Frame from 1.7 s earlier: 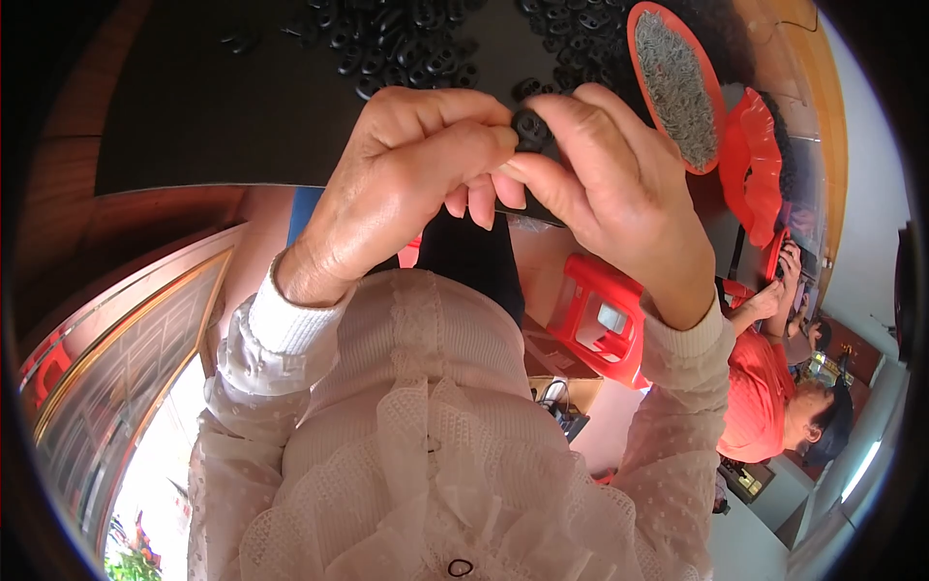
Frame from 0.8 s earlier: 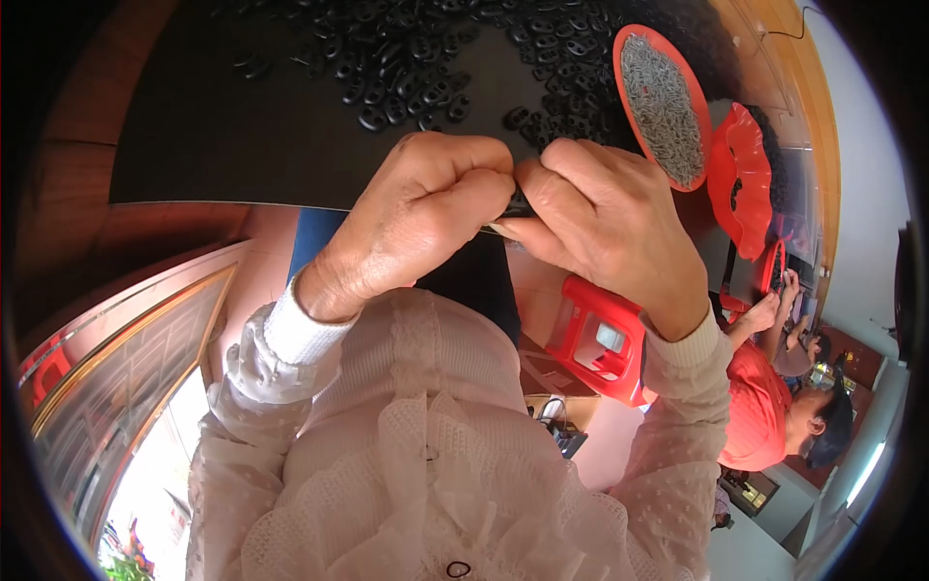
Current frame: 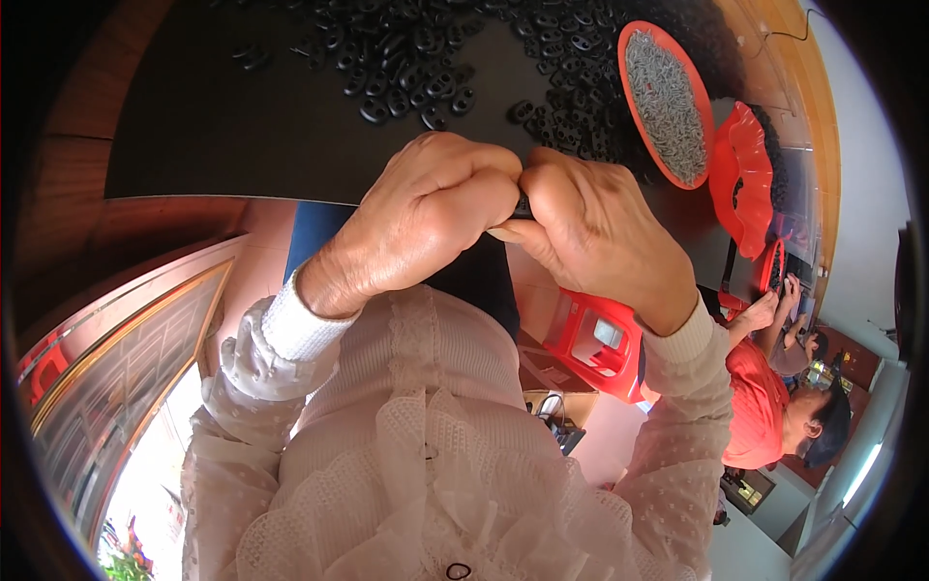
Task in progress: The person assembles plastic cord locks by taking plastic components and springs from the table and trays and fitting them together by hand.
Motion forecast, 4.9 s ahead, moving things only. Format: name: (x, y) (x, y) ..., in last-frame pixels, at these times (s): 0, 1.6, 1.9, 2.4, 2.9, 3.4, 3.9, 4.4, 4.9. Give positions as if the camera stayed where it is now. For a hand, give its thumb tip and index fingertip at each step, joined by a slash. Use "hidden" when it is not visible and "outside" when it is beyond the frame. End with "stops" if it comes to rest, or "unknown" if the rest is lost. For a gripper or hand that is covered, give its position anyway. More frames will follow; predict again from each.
left hand: (495, 209)/(466, 205) (520, 196)/(467, 223) (520, 214)/(472, 227) (512, 218)/(469, 226) (513, 223)/(472, 227) (511, 189)/(516, 189) (496, 189)/(498, 194) (496, 184)/(497, 194) (503, 171)/(506, 185)
right hand: (489, 233)/(548, 201) (759, 187)/(757, 183) (604, 196)/(638, 171) (566, 99)/(585, 71) (531, 110)/(539, 104) (525, 175)/(548, 174) (664, 98)/(664, 93) (668, 98)/(673, 102) (665, 97)/(669, 102)

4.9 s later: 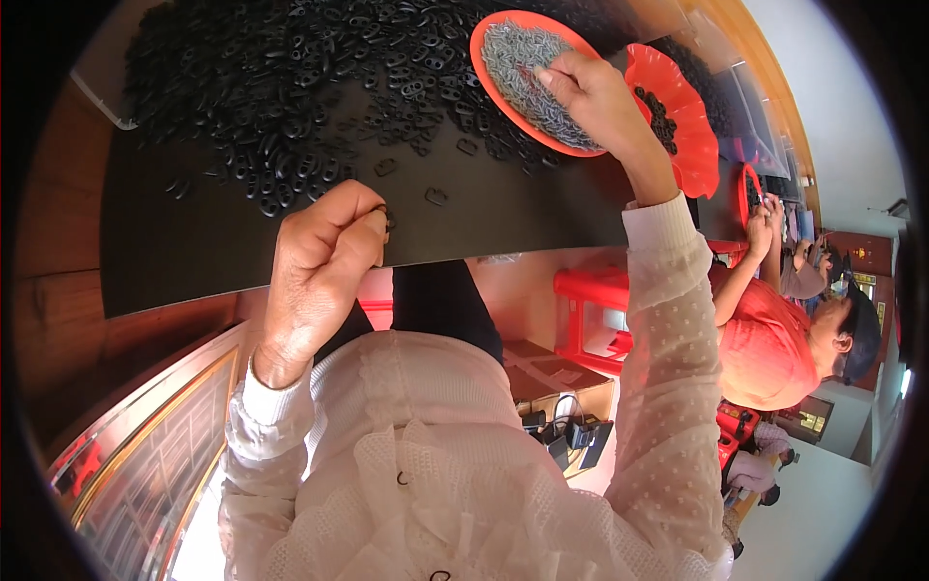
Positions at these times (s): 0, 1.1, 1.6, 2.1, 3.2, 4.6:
black cord lock plunger: (388, 219) (417, 188) (414, 189) (416, 194) (434, 213) (362, 194)
small metal spring: hidden hidden (418, 180) (430, 185) (447, 207) (371, 184)
black oval cord lock housing: hidden hidden hidden hidden (375, 93) (417, 163)
left hand: (375, 221)/(382, 231) (405, 192)/(414, 209) (403, 196)/(410, 216) (402, 197)/(420, 205) (423, 216)/(421, 223) (357, 188)/(374, 195)
right hand: (543, 76)/(552, 78) (418, 162)/(444, 172) (405, 163)/(441, 174) (441, 125)/(437, 132) (387, 90)/(383, 77) (426, 147)/(432, 174)

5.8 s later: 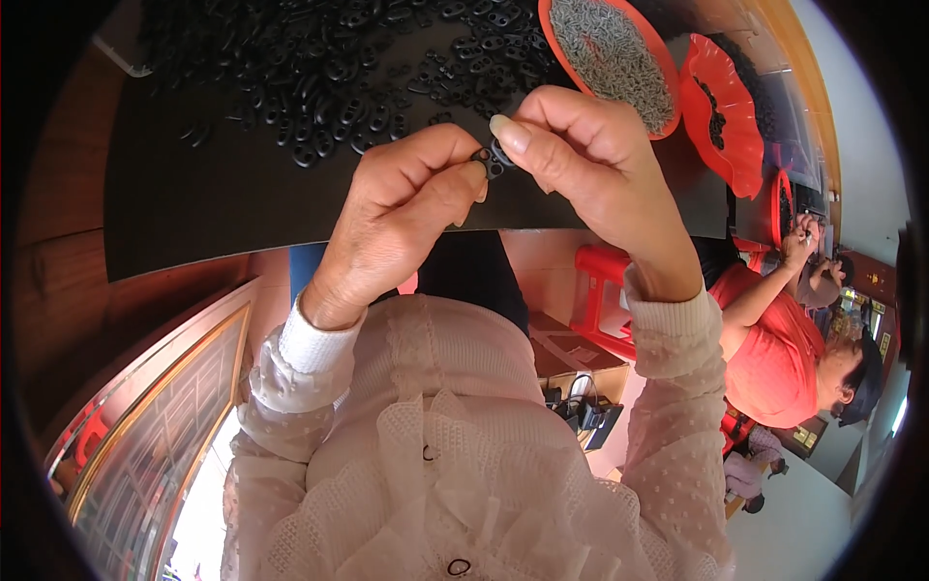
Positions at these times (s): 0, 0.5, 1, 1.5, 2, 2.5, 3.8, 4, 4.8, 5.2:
black oval cord lock housing: (502, 151) (491, 155) (490, 176) (482, 193) (487, 201) (483, 199) hidden hidden hidden hidden
red plastic stool: (408, 283) (408, 283) (408, 283) (408, 283) (408, 283) (408, 283) (408, 283) (404, 277) (393, 262) hidden
left hand: (472, 170)/(479, 189) (469, 166)/(479, 185) (460, 165)/(475, 184) (459, 180)/(460, 207) (458, 185)/(441, 215) (460, 194)/(435, 218) (415, 259)/(409, 261) (411, 265)/(406, 262) (418, 297)/(414, 291) (403, 286)/(403, 287)
right hand: (504, 133)/(528, 163) (489, 143)/(521, 158) (478, 207)/(505, 148) (476, 215)/(529, 183) (477, 231)/(531, 187) (474, 225)/(529, 195) (702, 203)/(702, 191) (542, 279)/(543, 271) (502, 293)/(497, 289) (503, 321)/(495, 316)

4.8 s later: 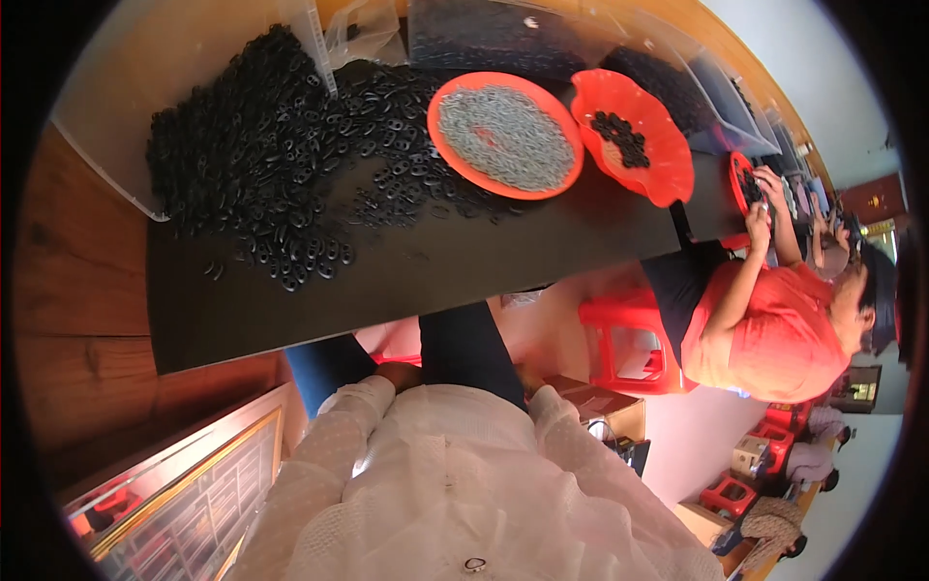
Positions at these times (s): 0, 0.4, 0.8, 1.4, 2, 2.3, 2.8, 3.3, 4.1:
left hand: (423, 384)/(421, 379) (408, 376)/(409, 377) (392, 353)/(394, 352) (397, 368)/(396, 360) (249, 278)/(220, 242) (336, 228)/(285, 169) (340, 295)/(308, 218) (421, 277)/(422, 218) (339, 268)/(315, 199)
right hand: (506, 365)/(502, 362) (513, 390)/(506, 387) (522, 397)/(516, 392) (491, 338)/(488, 330) (486, 316)/(486, 304) (542, 324)/(546, 311) (542, 329)/(547, 320) (492, 224)/(509, 198) (377, 211)/(393, 196)

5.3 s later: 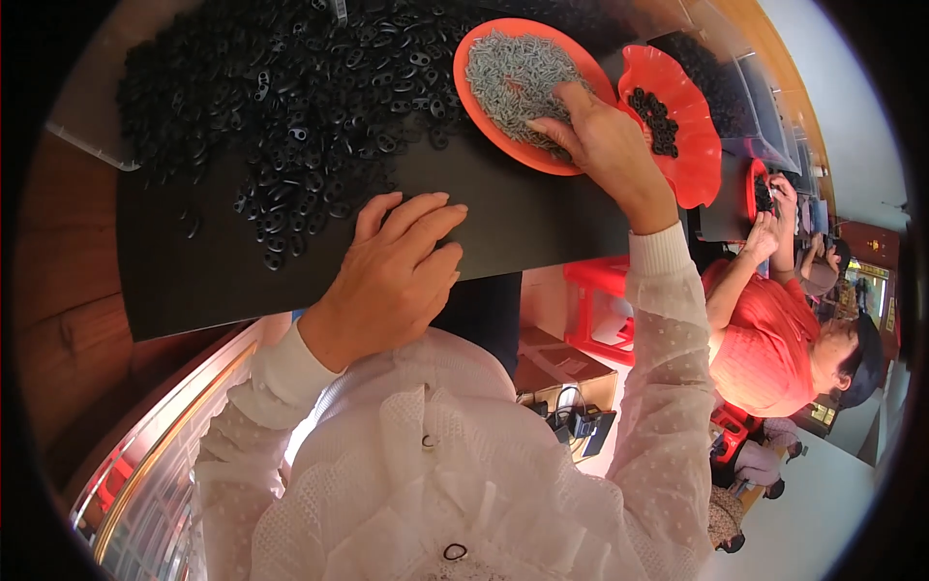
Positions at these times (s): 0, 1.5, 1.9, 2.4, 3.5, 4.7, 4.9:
left hand: (443, 272)/(450, 252) (296, 248)/(277, 169) (284, 176)/(275, 121) (350, 321)/(338, 321) (377, 275)/(374, 279) (413, 217)/(405, 221) (407, 223)/(407, 233)
right hand: (541, 125)/(572, 110) (406, 201)/(421, 150) (418, 172)/(409, 158) (414, 228)/(406, 214) (445, 190)/(447, 179) (413, 217)/(429, 241) (419, 215)/(440, 235)

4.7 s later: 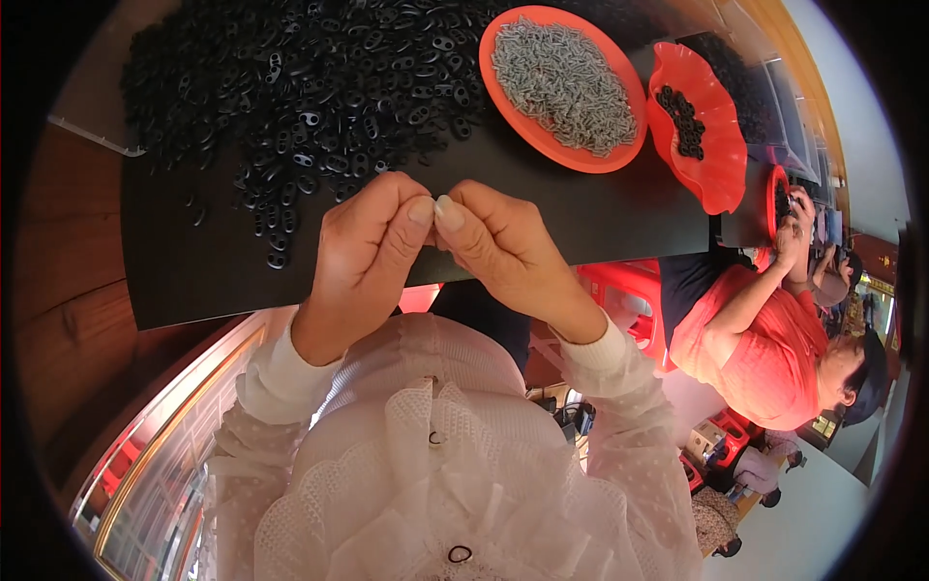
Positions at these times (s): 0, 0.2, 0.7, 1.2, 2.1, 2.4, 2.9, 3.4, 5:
black cord lock plunger: hidden (435, 208) (425, 212) (424, 213) (427, 214) (427, 213) (417, 210) (414, 208) (410, 212)
left hand: (434, 213)/(426, 217) (428, 219)/(426, 230) (413, 225)/(424, 229) (415, 217)/(417, 229) (414, 220)/(420, 232) (413, 219)/(417, 233) (406, 211)/(414, 225) (403, 209)/(411, 223) (388, 215)/(412, 218)
right hand: (435, 214)/(449, 239) (441, 211)/(462, 232) (483, 164)/(494, 170) (559, 78)/(569, 77) (535, 76)/(541, 67) (533, 84)/(541, 81) (560, 81)/(562, 84) (573, 84)/(570, 86) (540, 104)/(539, 121)

